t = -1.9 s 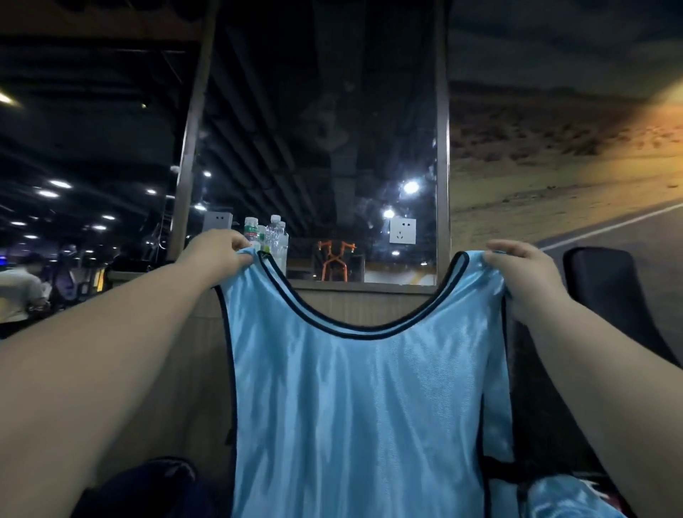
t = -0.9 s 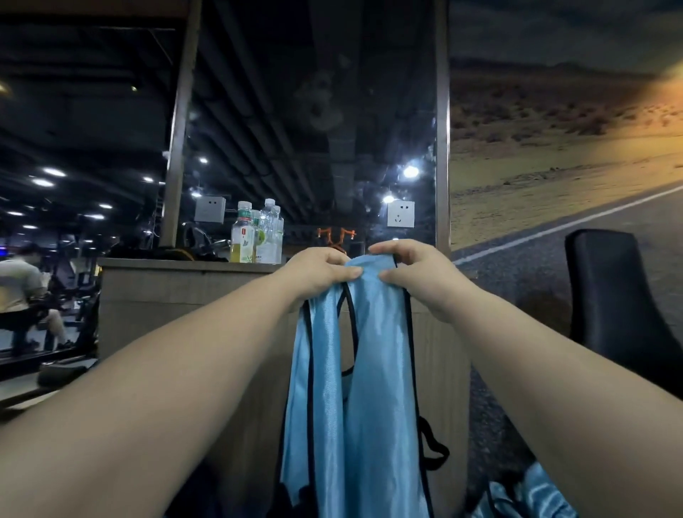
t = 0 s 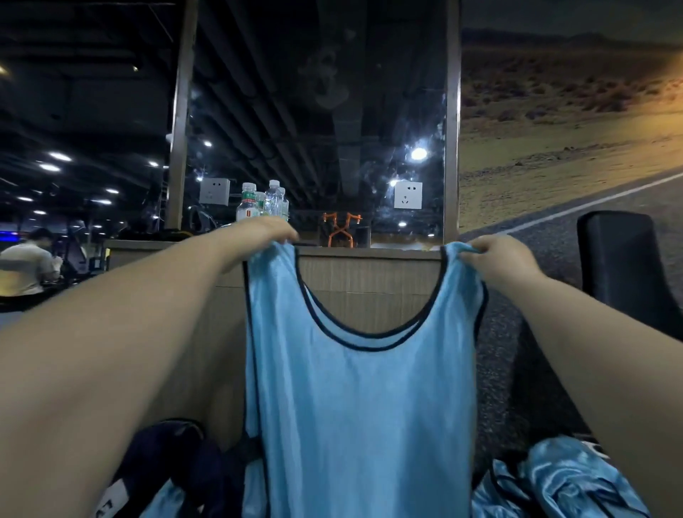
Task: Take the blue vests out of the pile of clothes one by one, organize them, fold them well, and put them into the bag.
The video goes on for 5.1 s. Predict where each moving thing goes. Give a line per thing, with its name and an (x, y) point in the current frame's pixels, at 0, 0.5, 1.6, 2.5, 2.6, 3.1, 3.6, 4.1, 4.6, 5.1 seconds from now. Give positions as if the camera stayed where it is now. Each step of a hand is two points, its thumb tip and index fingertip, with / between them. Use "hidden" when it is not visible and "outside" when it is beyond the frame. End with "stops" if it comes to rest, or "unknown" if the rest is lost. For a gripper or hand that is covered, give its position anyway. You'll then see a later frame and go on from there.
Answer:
light blue satin vest with black trim: (363, 411) (354, 405) (350, 381) (371, 398) (373, 398) (386, 414) (389, 401) (358, 422) (370, 464) (360, 502)
left hand: (291, 237)/(303, 241) (262, 250)/(264, 251) (356, 243)/(356, 240) (384, 257)/(361, 244) (385, 290)/(371, 267) (403, 318)/(383, 301) (353, 372)/(362, 364) (354, 365)/(357, 366) (370, 391)/(363, 375) (363, 403)/(352, 380)
right hand: (460, 250)/(459, 253) (455, 241)/(457, 255) (375, 232)/(366, 211) (378, 248)/(375, 252) (383, 247)/(380, 251) (383, 252)/(385, 259) (426, 237)/(425, 243) (429, 299)/(433, 304) (368, 379)/(356, 374) (362, 406)/(366, 404)

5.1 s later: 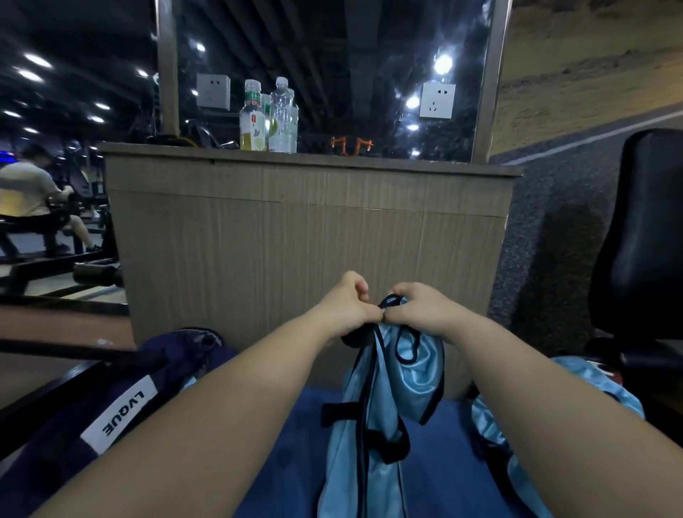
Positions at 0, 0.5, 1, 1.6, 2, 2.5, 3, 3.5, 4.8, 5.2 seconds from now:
light blue satin vest with black trim: (377, 401) (375, 392) (385, 388) (389, 399) (401, 392) (405, 395) (390, 384) (374, 378) (378, 377) (382, 371)
left hand: (382, 315)/(371, 292) (382, 349)/(378, 315) (389, 333)/(388, 330) (420, 364)/(401, 310) (400, 325)/(390, 324) (400, 341)/(395, 310) (368, 332)/(390, 345) (397, 300)/(381, 304) (349, 371)/(354, 366) (351, 379)/(354, 371)
right hand: (381, 317)/(386, 315) (410, 298)/(404, 290) (420, 302)/(416, 292) (431, 294)/(431, 287) (435, 293)/(443, 292) (423, 289)/(418, 284) (411, 283)/(416, 281) (388, 273)/(398, 273) (429, 278)/(434, 280) (436, 273)/(441, 275)

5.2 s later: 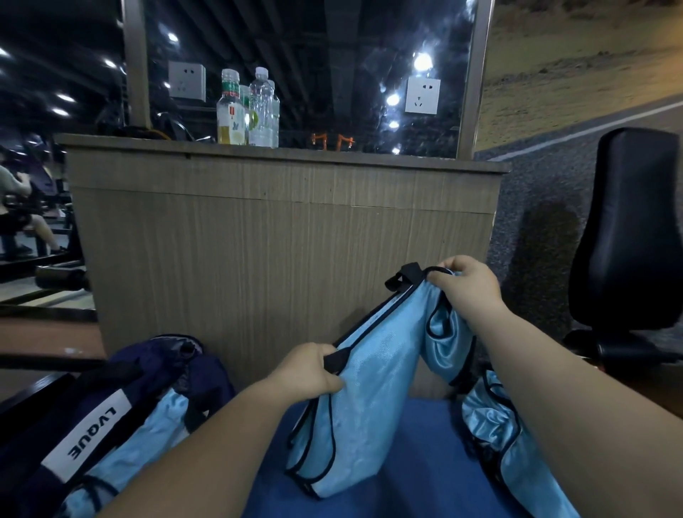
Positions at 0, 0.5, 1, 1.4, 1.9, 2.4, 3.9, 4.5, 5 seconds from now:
light blue satin vest with black trim: (376, 376) (402, 363) (407, 368) (426, 376) (378, 385) (314, 423) (309, 458) (313, 464) (316, 460)
left hand: (343, 386)/(345, 377) (398, 401)/(384, 373) (412, 405)/(398, 376) (429, 406)/(417, 394) (341, 403)/(345, 376) (207, 393)/(223, 394) (389, 470)/(375, 432) (409, 463)/(388, 427) (414, 452)/(395, 423)
right hand: (429, 273)/(434, 275) (407, 260)/(412, 256) (412, 260)/(417, 258) (425, 252)/(429, 249) (429, 255)/(436, 257) (399, 357)/(406, 355) (442, 432)/(447, 411) (459, 441)/(463, 446) (458, 398)/(452, 400)

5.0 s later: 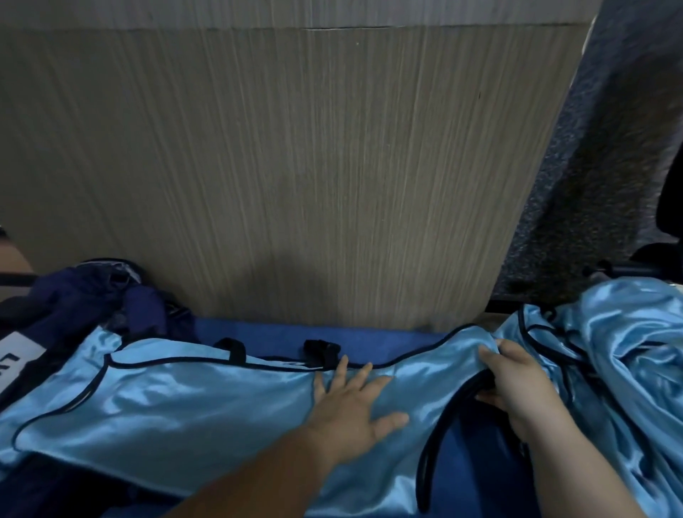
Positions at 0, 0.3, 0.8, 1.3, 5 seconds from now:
light blue satin vest with black trim: (272, 419) (256, 422) (212, 414) (249, 439) (388, 425)
left hand: (406, 414)/(387, 369) (354, 360)/(362, 381) (304, 384)/(301, 370) (248, 379)/(242, 348) (365, 375)/(369, 368)
right hand: (478, 345)/(468, 347) (429, 341)/(417, 331) (324, 398)/(323, 370) (326, 448)/(330, 410) unknown

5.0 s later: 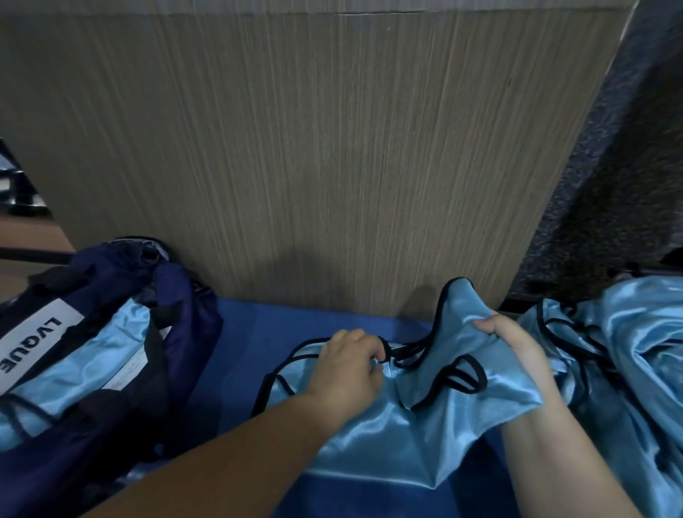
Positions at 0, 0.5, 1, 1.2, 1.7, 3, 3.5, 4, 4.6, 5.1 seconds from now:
light blue satin vest with black trim: (400, 406) (404, 403) (396, 402) (375, 409) (331, 395) (323, 404) (323, 406) (326, 401) (331, 382) (326, 396)
left hand: (379, 357)/(383, 351) (364, 391)/(369, 342) (398, 344)/(393, 354) (401, 300)/(418, 333) (302, 329)/(313, 337) (294, 395)/(299, 371) (223, 440)/(282, 424) (281, 438)/(292, 410) (270, 371)/(281, 360) (260, 396)/(271, 364)

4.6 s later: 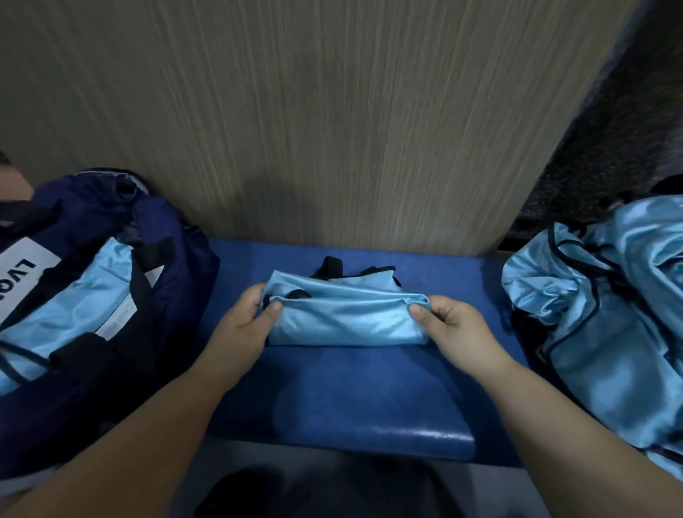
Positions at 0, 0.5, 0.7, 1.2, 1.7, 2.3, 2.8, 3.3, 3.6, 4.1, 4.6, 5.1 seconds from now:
light blue satin vest with black trim: (345, 312) (340, 326) (339, 328) (339, 326) (342, 309) (344, 334) (351, 325) (348, 318) (347, 322) (337, 316) (332, 326) (334, 330)
left hand: (282, 303)/(292, 291) (270, 329)/(281, 297) (272, 340)/(290, 316) (264, 357)/(292, 341) (278, 322)/(283, 320) (281, 321)/(283, 299) (310, 348)/(301, 311) (299, 320)/(287, 301) (298, 318)/(282, 293) (293, 304)/(283, 296) (285, 315)/(277, 316) (288, 320)/(279, 319)
right hand: (410, 306)/(414, 327) (401, 314)/(398, 321) (400, 323)/(407, 319) (407, 353)/(392, 335) (405, 319)/(400, 322) (404, 301)/(410, 304) (389, 332)/(395, 309) (387, 325)/(391, 306) (391, 337)/(392, 301) (392, 325)/(398, 303) (402, 327)/(395, 317) (409, 320)/(405, 310)

